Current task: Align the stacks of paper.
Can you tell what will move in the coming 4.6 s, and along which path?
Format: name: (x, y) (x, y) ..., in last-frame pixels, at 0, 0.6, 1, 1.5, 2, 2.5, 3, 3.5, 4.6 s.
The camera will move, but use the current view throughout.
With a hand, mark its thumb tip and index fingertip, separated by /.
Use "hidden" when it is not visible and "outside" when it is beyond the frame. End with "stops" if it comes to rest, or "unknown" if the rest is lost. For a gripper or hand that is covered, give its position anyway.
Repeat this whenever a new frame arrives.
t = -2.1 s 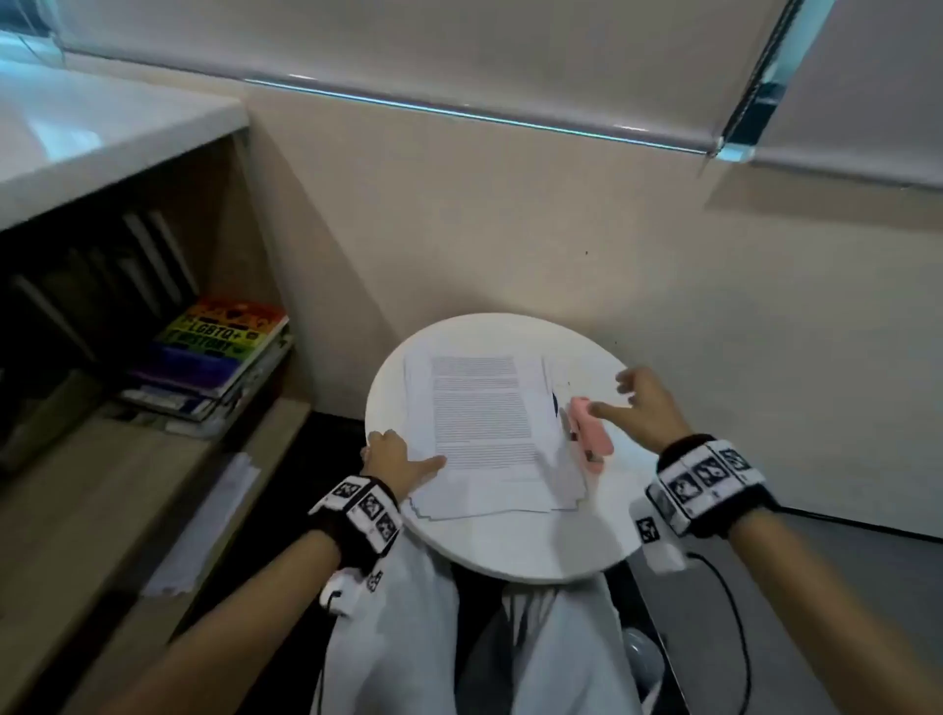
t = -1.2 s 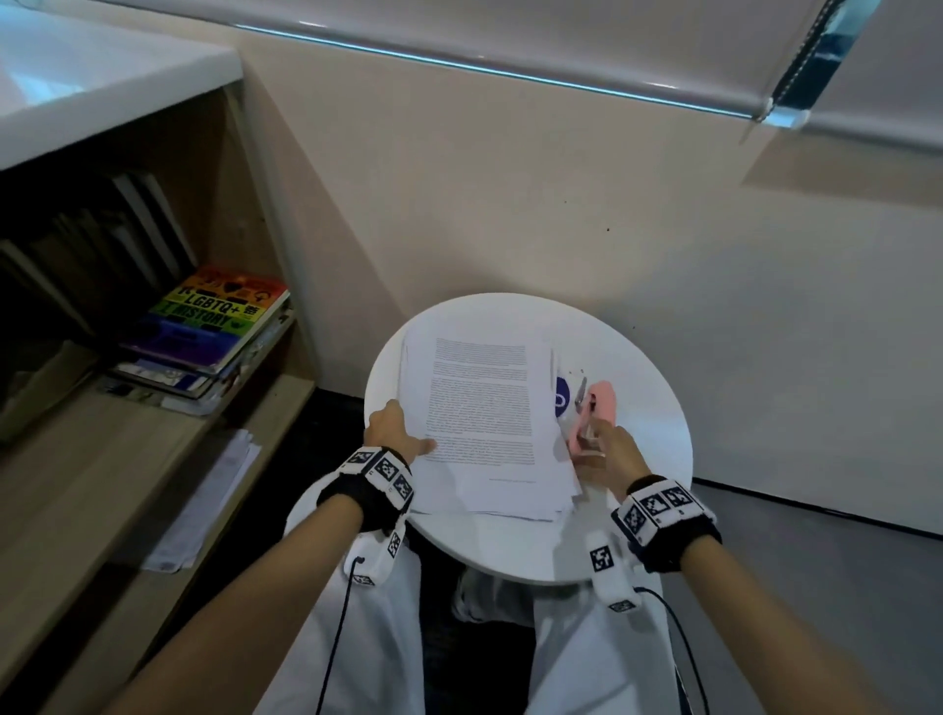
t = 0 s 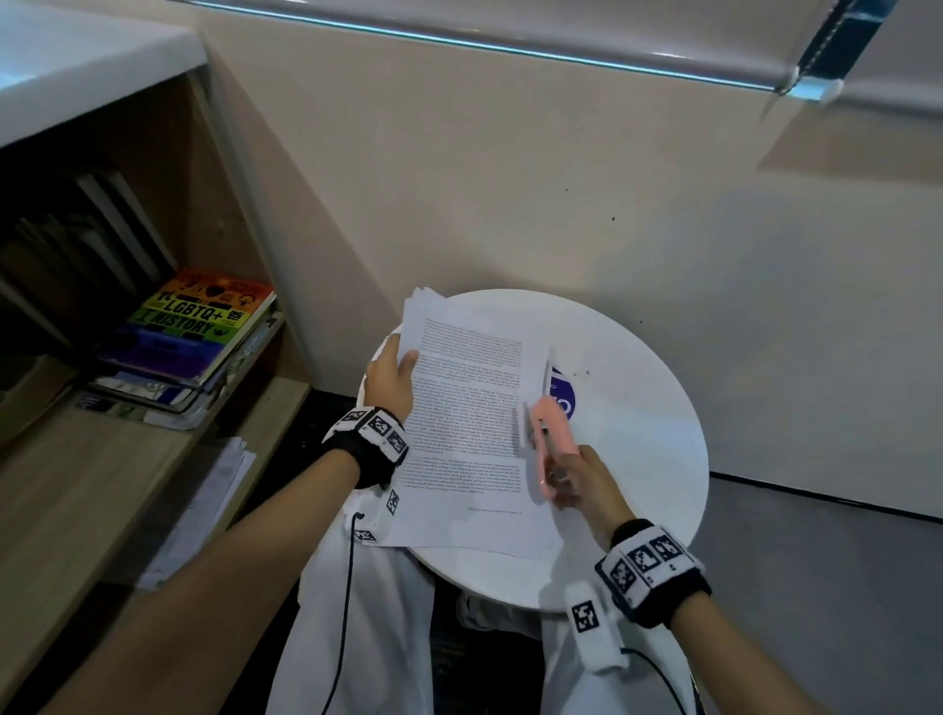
pink stapler: (553, 439) (627, 439) (557, 456) (529, 424) (547, 437) (552, 429) (566, 439) (582, 429) (545, 383)
set of sheets with a full-text top page: (466, 427) (576, 527) (570, 530) (565, 542) (562, 544) (468, 433) (471, 429) (586, 526) (586, 526)
left hand: (414, 346)/(414, 339) (519, 453)/(499, 418) (497, 408)/(499, 386) (501, 425)/(495, 401) (523, 443)/(501, 430) (405, 361)/(401, 357) (412, 358)/(416, 313) (490, 419)/(484, 379) (522, 446)/(504, 401)
right hand: (549, 455)/(550, 457) (620, 434)/(619, 433) (554, 450)/(561, 445) (521, 434)/(542, 417) (544, 431)/(558, 425) (554, 423)/(563, 414) (568, 430)/(577, 427) (580, 424)/(589, 414) (536, 389)/(560, 387)

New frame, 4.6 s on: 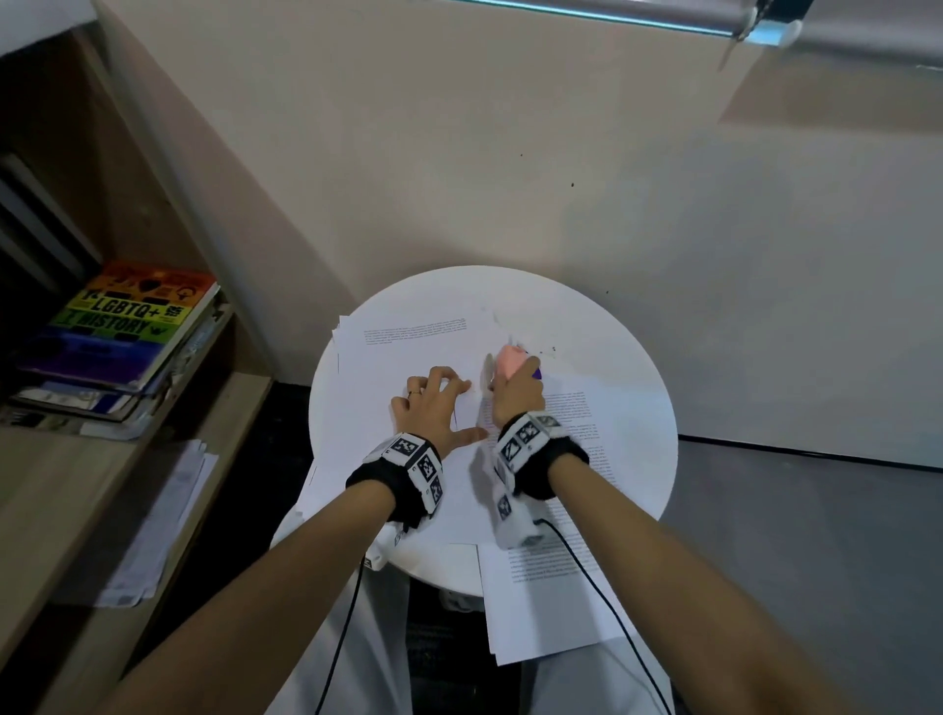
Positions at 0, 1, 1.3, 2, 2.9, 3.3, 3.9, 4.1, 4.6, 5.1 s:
pink stapler: (508, 364) (600, 399) (596, 381) (708, 463) outside outside outside outside (761, 545) (646, 490)
left hand: (488, 431)/(468, 385) (574, 501)/(575, 426) (572, 503)/(575, 428) (682, 465)/(668, 454) (768, 632)/(781, 648) (648, 653)/(642, 658) (622, 635)/(633, 650) (645, 641)/(647, 638) (585, 500)/(565, 473) (507, 455)/(485, 438)
right hand: (499, 371)/(525, 366) (590, 404)/(615, 404) (588, 381)/(612, 382) (697, 471)/(713, 456) outside outside outside outside (722, 574)/(729, 570) (617, 525)/(636, 510)

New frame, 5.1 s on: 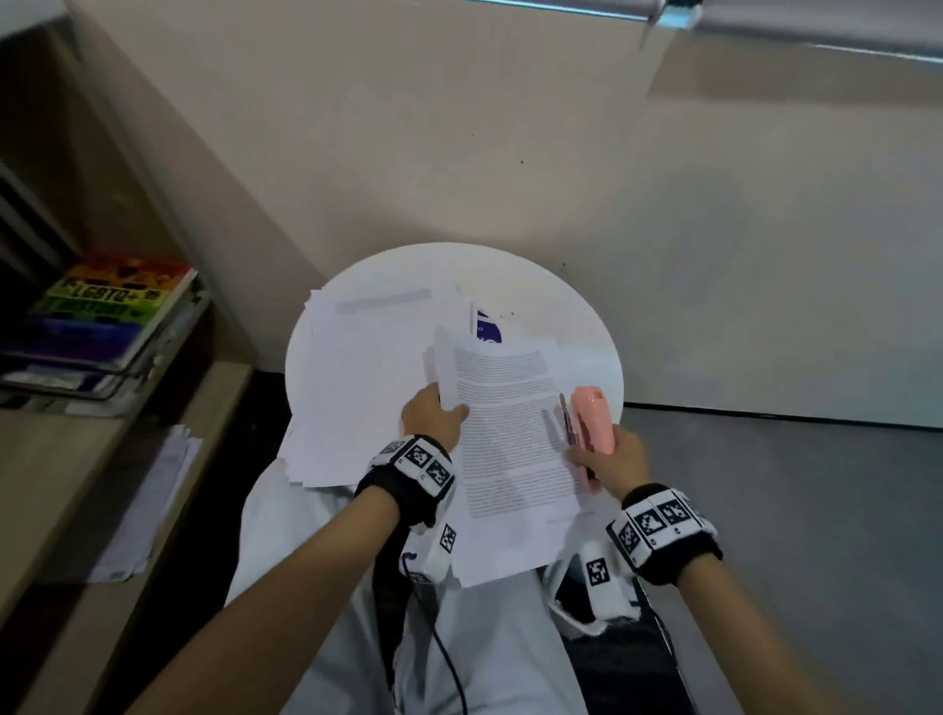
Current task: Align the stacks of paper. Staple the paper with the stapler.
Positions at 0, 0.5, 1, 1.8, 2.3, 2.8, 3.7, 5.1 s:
pink stapler: (592, 427) (649, 328) (642, 322) (681, 281) (676, 274) (666, 270) (542, 148) (533, 229)
set of sheets with a full-text top page: (510, 450) (548, 308) (536, 314) (554, 328) (554, 301) (554, 288) (518, 294) (507, 311)
left hand: (468, 402)/(449, 391) (468, 268)/(461, 234) (487, 261)/(461, 231) (468, 212)/(501, 232) (476, 200)/(453, 206) (498, 229)/(478, 205) (460, 206)/(451, 227) (470, 213)/(453, 214)
right hand: (567, 458)/(585, 446) (590, 355)/(612, 317) (578, 351)/(612, 300) (614, 304)/(651, 271) (606, 304)/(644, 265) (599, 294)/(641, 257) (489, 148)/(509, 127) (522, 250)/(508, 223)

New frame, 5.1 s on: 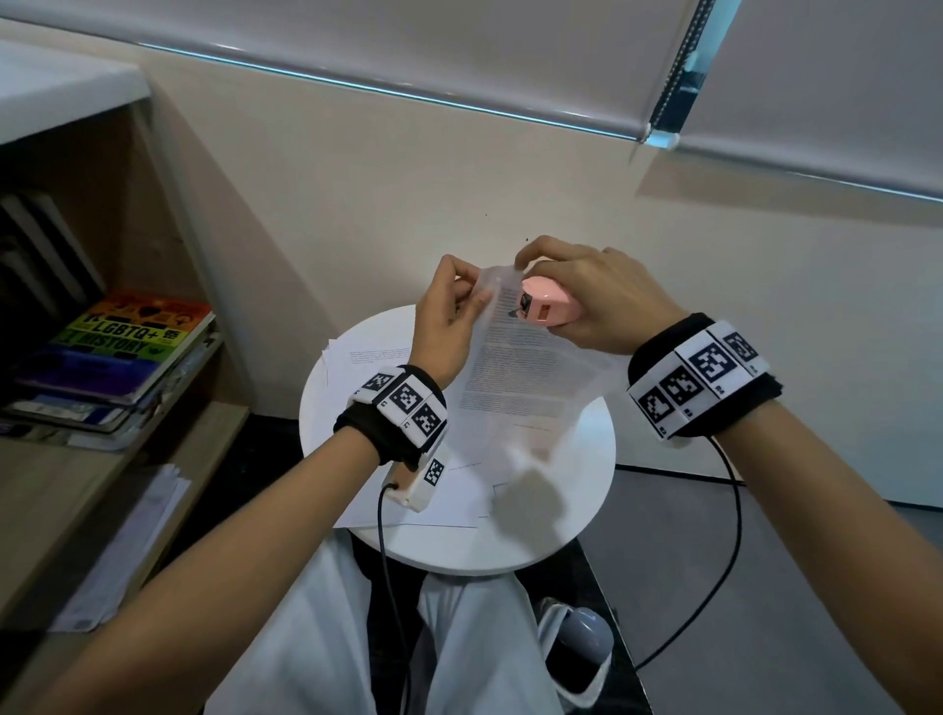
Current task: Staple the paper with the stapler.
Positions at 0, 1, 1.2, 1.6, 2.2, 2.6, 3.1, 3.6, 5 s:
pink stapler: (547, 301) (677, 229) (588, 172) (525, 179) (570, 184) (606, 394) (623, 430) (587, 404) (529, 458)
set of sheets with a full-text top page: (523, 369) (541, 328) (518, 321) (533, 330) (487, 343) (526, 354) (516, 380) stops
set of sheets with a mostly blank top page: (357, 386) (357, 386) (357, 386) (357, 386) (357, 386) (357, 386) (357, 386) (401, 399) (384, 391)
left hand: (494, 284)/(480, 285) (485, 268)/(485, 254) (488, 274)/(493, 263) (484, 264)/(486, 248) (454, 323)/(442, 301) (494, 345)/(488, 323) (440, 411)/(395, 382) (362, 433)/(305, 402) (325, 376)/(325, 357)
right hand: (537, 317)/(525, 294) (657, 177)/(656, 185) (584, 118)/(576, 134) (500, 131)/(492, 167) (544, 153)/(540, 156) (599, 370)/(586, 373) (604, 424)/(606, 430) (570, 412)/(578, 423) (502, 449)/(508, 453)

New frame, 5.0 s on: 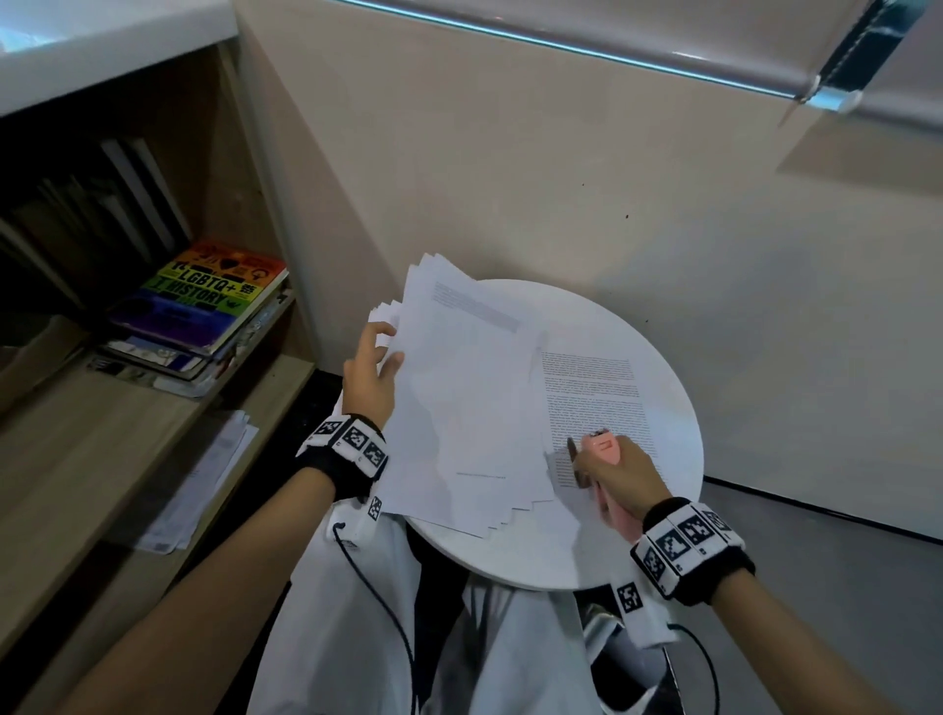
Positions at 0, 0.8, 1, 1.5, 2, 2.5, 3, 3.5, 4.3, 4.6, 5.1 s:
pink stapler: (609, 475) (661, 478) (689, 459) (590, 485) (583, 462) (555, 432) (551, 417) (596, 411) (651, 448) (651, 446) (647, 437)
set of sheets with a mostly blank top page: (466, 398) (534, 480) (547, 492) (557, 526) (557, 531) (582, 540) stops
left hand: (394, 355)/(396, 335) (476, 419)/(468, 406) (489, 445)/(472, 427) (528, 432)/(505, 402) (529, 411)/(519, 396) (522, 446)/(524, 399) (522, 445)/(524, 400) (522, 446)/(522, 401) (594, 503)/(615, 449) stops
right hand: (577, 460)/(584, 465) (634, 468)/(638, 480) (662, 439)/(661, 437) (568, 469)/(582, 472) (570, 444)/(573, 439) (547, 431)/(567, 422) (542, 416)/(564, 409) (587, 404)/(612, 408) (637, 440)/(663, 442) (642, 442)/(663, 440) (644, 443)/(661, 430)

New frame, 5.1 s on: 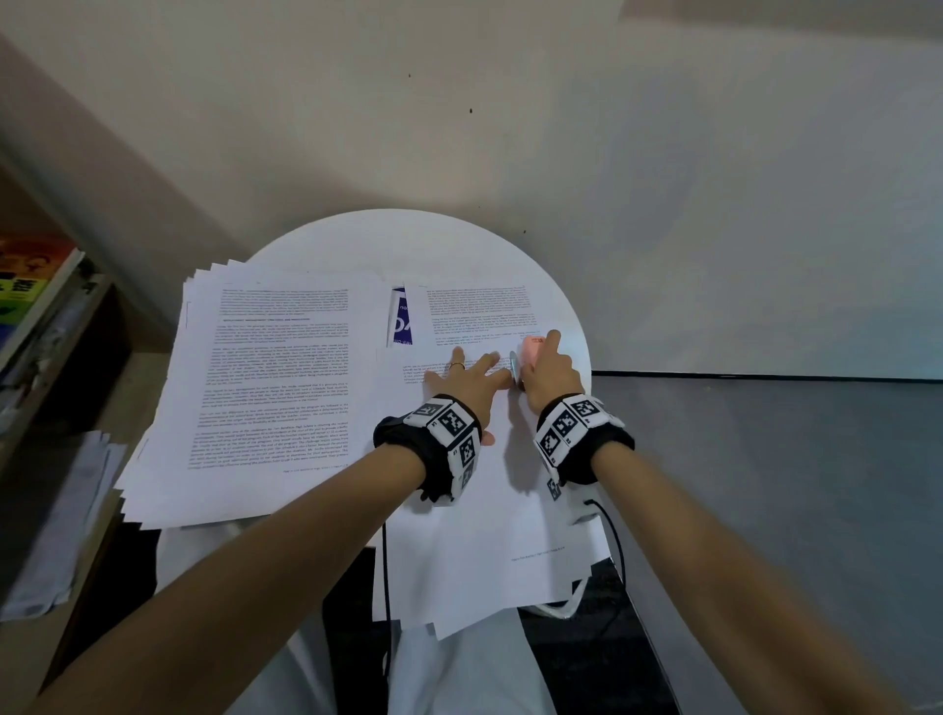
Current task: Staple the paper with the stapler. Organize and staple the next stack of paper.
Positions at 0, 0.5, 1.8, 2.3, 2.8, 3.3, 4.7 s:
pink stapler: (530, 357) (525, 344) (600, 378) (812, 570) (833, 674) (837, 661) (567, 423)
set of sheets with a mostly blank top page: (479, 494) (479, 494) (479, 494) (479, 494) (479, 494) (479, 494) (482, 462)
left hand: (485, 441)/(508, 379) (488, 437)/(505, 375) (563, 383)/(563, 377) (679, 585)/(683, 594) unknown
right hand: (527, 364)/(544, 346) (516, 343)/(538, 330) (595, 380)/(605, 371) (816, 557)/(814, 520) (833, 669)/(841, 632) (836, 650)/(848, 617) (546, 453)/(566, 437)

